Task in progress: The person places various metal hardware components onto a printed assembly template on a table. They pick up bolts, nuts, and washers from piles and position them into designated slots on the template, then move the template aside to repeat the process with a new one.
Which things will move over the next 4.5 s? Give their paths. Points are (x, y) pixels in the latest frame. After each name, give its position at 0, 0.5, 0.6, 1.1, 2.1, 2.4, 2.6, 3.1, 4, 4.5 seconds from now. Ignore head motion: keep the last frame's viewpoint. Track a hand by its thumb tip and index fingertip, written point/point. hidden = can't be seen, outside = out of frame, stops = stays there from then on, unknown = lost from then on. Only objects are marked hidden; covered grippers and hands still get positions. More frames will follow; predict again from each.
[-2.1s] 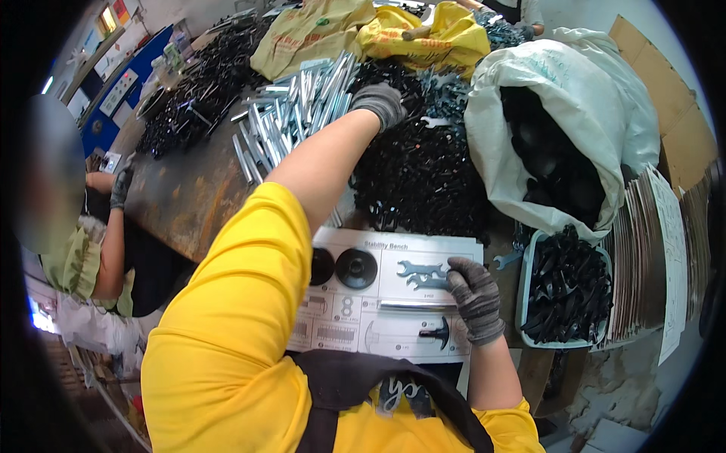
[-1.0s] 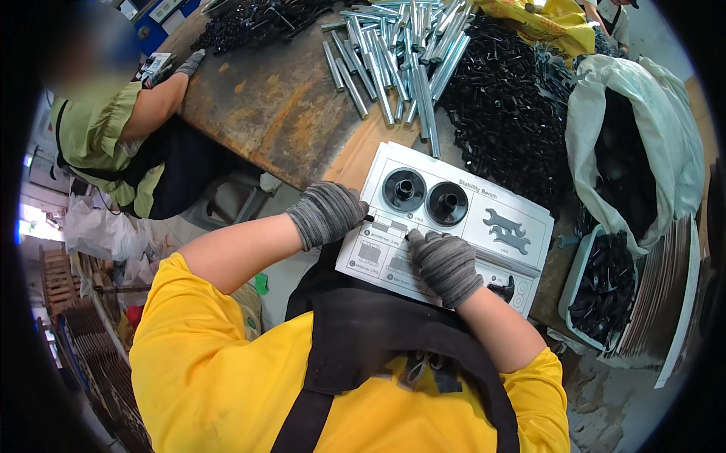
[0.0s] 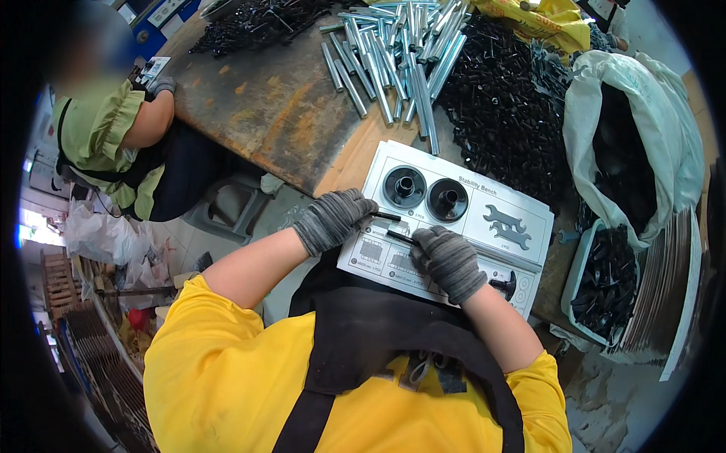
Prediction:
long black bolt: (402, 237) (393, 229) stops
bunch of short black bolts: hidden hidden hidden hidden (462, 142) (410, 199) (374, 236) (382, 252) (374, 253) (371, 254)
left hand: (367, 220)/(372, 209) (375, 235)/(379, 216) (375, 235)/(378, 215) (426, 150)/(433, 133) (446, 135)/(454, 129) (402, 175)/(405, 168) (364, 230)/(370, 224) (370, 248)/(371, 234) (364, 263)/(375, 243) (371, 265)/(376, 244)
right hand: (414, 249)/(422, 240) (409, 236)/(413, 226) (409, 235)/(411, 227) (471, 167)/(476, 153) (491, 158)/(491, 148) (422, 239)/(417, 228) (395, 260)/(390, 248) (402, 273)/(398, 264) (385, 265)/(389, 260) (489, 268)/(491, 253)

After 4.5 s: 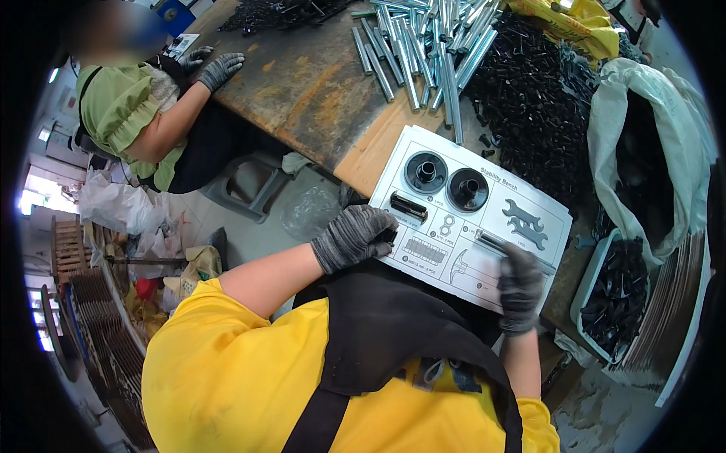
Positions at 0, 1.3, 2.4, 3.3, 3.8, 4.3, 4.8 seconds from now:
printed assembly template: (467, 222) (371, 178) (301, 99) (244, 55) stops
black round disc: (425, 173) (337, 115) (281, 66) hidden hidden hidden hidden
black round disc: (467, 189) (373, 132) (304, 78) hidden hidden hidden hidden
long black bolt: (408, 204) (314, 138) (262, 81) hidden hidden hidden hidden
long black bolt: (406, 211) (311, 145) (258, 86) hidden hidden hidden hidden
bunch of short black bolts: (387, 237) (291, 161) (242, 98) hidden hidden hidden hidden
silver metal rod: hidden hidden (461, 101) (514, 238) (510, 251) stops
left hand: (385, 248)/(393, 227) (259, 166)/(277, 159) (320, 173)/(338, 184) (470, 230)/(483, 217) (467, 234)/(477, 225) (470, 241)/(482, 225) (472, 238)/(480, 227)
right hand: (503, 264)/(507, 249) (465, 264)/(465, 241) (453, 116)/(465, 106) (549, 264)/(553, 255) (545, 273)/(549, 267) (583, 213)/(586, 208) (594, 205)/(609, 193)

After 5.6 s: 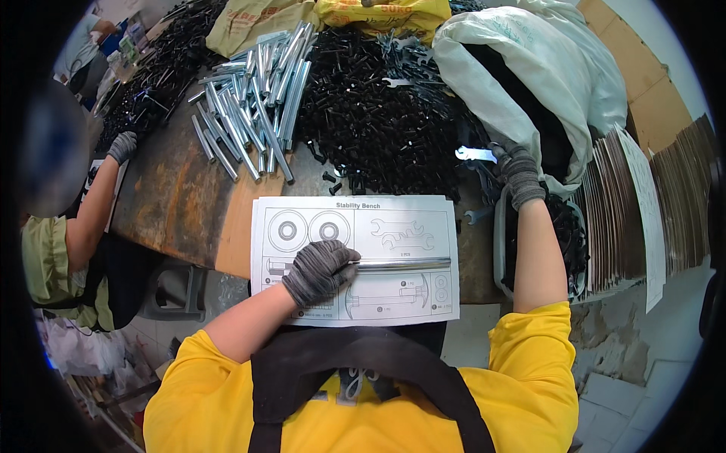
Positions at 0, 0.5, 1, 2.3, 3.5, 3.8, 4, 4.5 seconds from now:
flat steel wrench: (476, 154) (400, 198) (395, 217) (402, 229) (396, 231) stops
left hand: (351, 269)/(353, 258) (378, 226)/(377, 195) (375, 230)/(377, 204) (375, 231)/(384, 220) (356, 235)/(362, 214) (326, 235)/(328, 213) (323, 238)/(325, 220) (324, 240)/(325, 225)
right hand: (489, 146)/(489, 136) (426, 192)/(424, 188) (421, 229)/(422, 220) (438, 248)/(441, 232) (423, 283)/(425, 273) (422, 286)/(431, 269) (443, 260)/(451, 241) (518, 141)/(520, 123)

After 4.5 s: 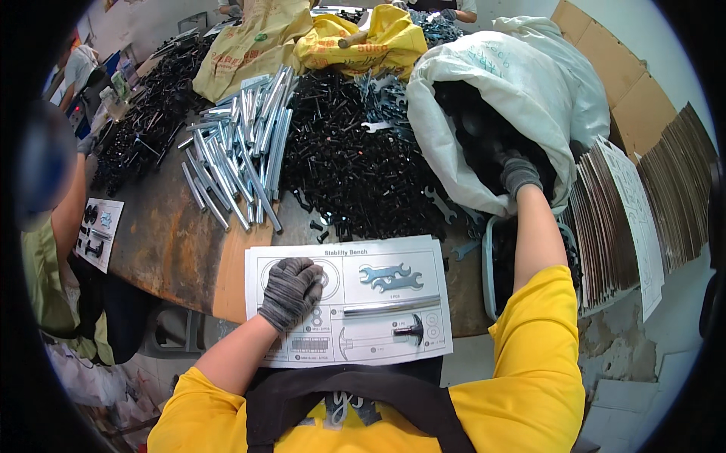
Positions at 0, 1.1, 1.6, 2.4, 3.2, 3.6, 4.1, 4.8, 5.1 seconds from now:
black round disc: hidden (306, 257) (278, 280) stops
black round disc: hidden (334, 271) (321, 279) stops
bunch of short black bolts: hidden hidden hidden hidden (315, 209) (322, 212) (274, 305) (282, 344) (281, 343)
left hand: (316, 285)/(317, 271) (301, 251)/(304, 229) (282, 281)/(285, 261) (308, 208)/(310, 197) (297, 212)/(309, 204) (310, 217)/(316, 204) (269, 306)/(276, 299) (280, 354)/(279, 333) (282, 354)/(281, 335)
right hand: (503, 170)/(505, 151) (348, 262)/(341, 257) (328, 280)/(326, 265) (324, 233)/(324, 222) (323, 221)/(326, 212) (338, 247)/(341, 242) (299, 325)/(306, 317) (296, 349)/(298, 338) (297, 348)/(297, 338)

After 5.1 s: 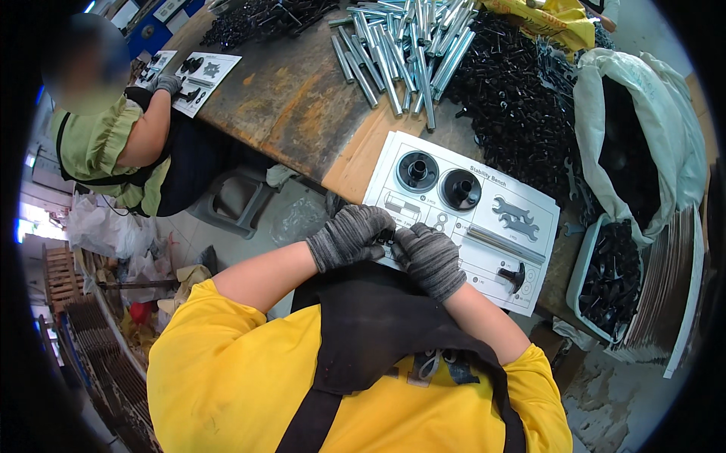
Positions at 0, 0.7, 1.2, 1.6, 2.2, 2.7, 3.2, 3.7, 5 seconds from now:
long black bolt: hidden hidden hidden hidden hidden (380, 197) (385, 199) (396, 198) (403, 204)
long black bolt: hidden hidden hidden hidden hidden (422, 218) (420, 217) (413, 219) (401, 211)
left hand: (378, 250)/(390, 229) (380, 250)/(386, 230) (440, 93)/(443, 71) (471, 63)/(477, 58) (410, 96)/(412, 93) (371, 200)/(366, 195) (377, 198)/(370, 198) (382, 199)/(386, 190) (383, 252)/(393, 227)
right hand: (397, 250)/(403, 239) (400, 256)/(399, 243) (517, 124)/(519, 110) (506, 81)/(512, 75) (467, 178)/(462, 168) (429, 235)/(432, 224) (427, 223)/(427, 218) (423, 232)/(428, 218) (481, 220)/(490, 198)

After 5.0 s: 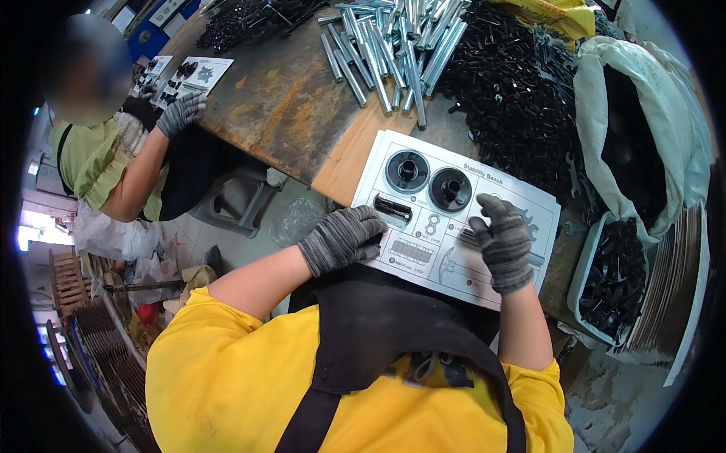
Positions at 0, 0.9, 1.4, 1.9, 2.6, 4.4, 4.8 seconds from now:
printed assembly template: (453, 222) (446, 222) (360, 181) (296, 149) (268, 128) (255, 115) (255, 115)
printed assembly template: hidden hidden (492, 216) (492, 216) (345, 193) (413, 201) (413, 201)
silver metal rod: (499, 247) (496, 245) (393, 196) (312, 157) (274, 132) (260, 122) (260, 122)
flat steel wrench: hidden (505, 208) (404, 161) (325, 125) (289, 108) (280, 101) (280, 101)
flat steel wrench: hidden (513, 224) (412, 179) (329, 140) (289, 119) (275, 110) (275, 110)
black T-handle knob: hidden (505, 278) (395, 231) (306, 184) (265, 156) (251, 146) (251, 146)
black round disc: (407, 171) (399, 168) (304, 120) (252, 100) (235, 84) (239, 78) (239, 78)
black round disc: (450, 189) (443, 187) (339, 136) (273, 109) (250, 93) (251, 87) (251, 87)
bunch of short black bolts: hidden (364, 233) (259, 171) (215, 140) (202, 118) (207, 112) hidden
long black bolt: (394, 205) (385, 202) (287, 149) (236, 121) (219, 102) stops
long black bolt: (391, 212) (382, 209) (284, 156) (234, 125) (218, 105) stops
left hand: (374, 254)/(383, 229) (333, 239)/(339, 225) (247, 180)/(246, 171) (250, 177)/(262, 168) (223, 148)/(232, 143) (269, 199)/(274, 210) (253, 199)/(259, 202)
right hand: (475, 220)/(483, 198) (557, 274)/(554, 261) (480, 236)/(472, 222) (372, 179)/(366, 171) (396, 274)/(380, 254) (687, 311)/(691, 315) unknown

